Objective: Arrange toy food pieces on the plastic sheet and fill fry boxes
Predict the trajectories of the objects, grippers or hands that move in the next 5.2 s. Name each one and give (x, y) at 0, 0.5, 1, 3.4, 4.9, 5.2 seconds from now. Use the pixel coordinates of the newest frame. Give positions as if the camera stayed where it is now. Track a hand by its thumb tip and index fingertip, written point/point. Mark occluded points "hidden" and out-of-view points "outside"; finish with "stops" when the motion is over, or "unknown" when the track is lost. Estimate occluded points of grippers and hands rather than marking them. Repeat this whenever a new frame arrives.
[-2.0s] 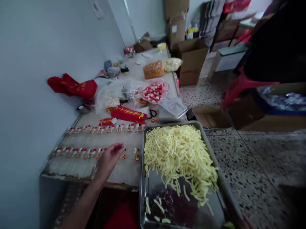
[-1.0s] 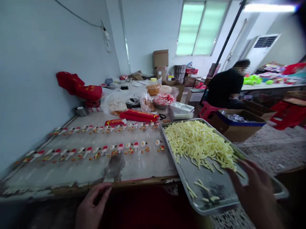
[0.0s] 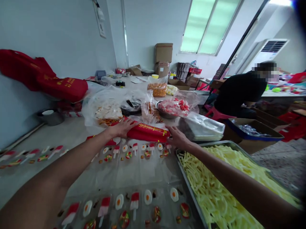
long stack of red fry boxes: (147, 132) (143, 128) (138, 127) (69, 125) stops
left hand: (129, 136)/(139, 123) (134, 127)/(139, 123) (128, 129)/(137, 120) unknown
right hand: (168, 139)/(165, 127) (151, 135)/(150, 122) (157, 135)/(151, 125) unknown

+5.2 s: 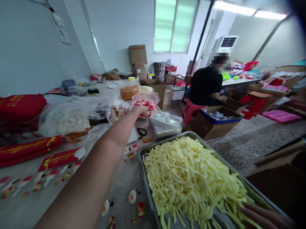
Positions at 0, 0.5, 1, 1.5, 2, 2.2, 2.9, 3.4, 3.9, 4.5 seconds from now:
red and white toy popsicle: hidden hidden hidden (147, 127) (147, 193) (144, 194) (146, 191) stops
red and white toy popsicle: hidden hidden hidden hidden (73, 206) (63, 224) outside outside (120, 201) (121, 203)
small bunch of red toy popsicles: hidden hidden hidden (141, 141) outside outside outside outside outside hidden

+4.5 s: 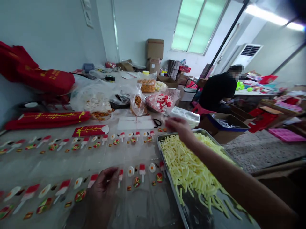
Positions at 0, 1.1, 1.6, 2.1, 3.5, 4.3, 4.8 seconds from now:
short stack of red fry boxes: (90, 131) (90, 131) (90, 131) (90, 131) (144, 194) (183, 135) (173, 142)
single red fry box: hidden hidden hidden hidden hidden (229, 154) (215, 168)

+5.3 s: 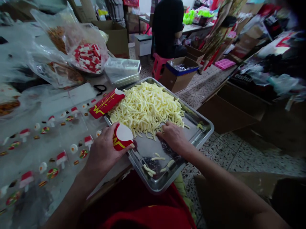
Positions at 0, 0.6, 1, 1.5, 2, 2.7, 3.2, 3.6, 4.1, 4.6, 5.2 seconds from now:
single red fry box: (122, 137) (149, 149) (151, 146) (154, 153) (139, 150) (127, 148) (141, 150) (145, 149) (145, 143) (152, 141) (153, 144)
first pinch of yellow toy fries: (159, 130) (164, 132) (158, 138) (161, 151) (140, 151) (128, 148) (142, 150) (146, 149) (146, 143) (153, 143) (154, 144)
small bunch of yellow toy fries: hidden hidden hidden hidden hidden (160, 138) (171, 129) (172, 134) (165, 135) (156, 137) (155, 141)
left hand: (131, 142)/(121, 123) (149, 155)/(142, 143) (155, 154)/(145, 136) (157, 157)/(153, 148) (147, 154)/(137, 138) (137, 152)/(124, 137) (148, 155)/(139, 139) (151, 155)/(144, 138) (150, 149)/(144, 133) (157, 148)/(150, 132) (157, 147)/(150, 134)
right hand: (158, 133)/(164, 133) (170, 133)/(169, 133) (162, 139)/(161, 140) (157, 153)/(155, 153) (179, 129)/(173, 124) (164, 139)/(160, 138) (171, 127)/(170, 127) (169, 134)/(169, 134) (167, 135)/(162, 130) (160, 134)/(158, 132) (153, 140)/(153, 137)

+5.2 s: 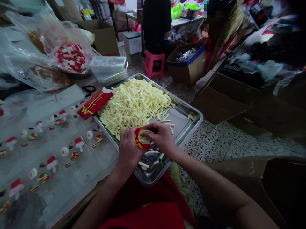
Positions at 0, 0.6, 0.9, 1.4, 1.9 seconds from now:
single red fry box: (142, 139) (138, 147) (135, 145) (137, 140) (145, 137)
first pinch of yellow toy fries: (143, 139) (137, 149) (134, 148) (136, 143) (144, 138)
small bunch of yellow toy fries: (144, 135) (139, 148) (137, 147) (139, 142) (147, 136)
left hand: (147, 141)/(139, 130) (144, 149)/(137, 135) (144, 150)/(133, 132) (146, 147)/(136, 128) (151, 146)/(143, 128)
right hand: (141, 134)/(141, 132) (150, 141)/(146, 139) (167, 128)/(164, 119) (167, 121)/(169, 121) (161, 126)/(162, 127)

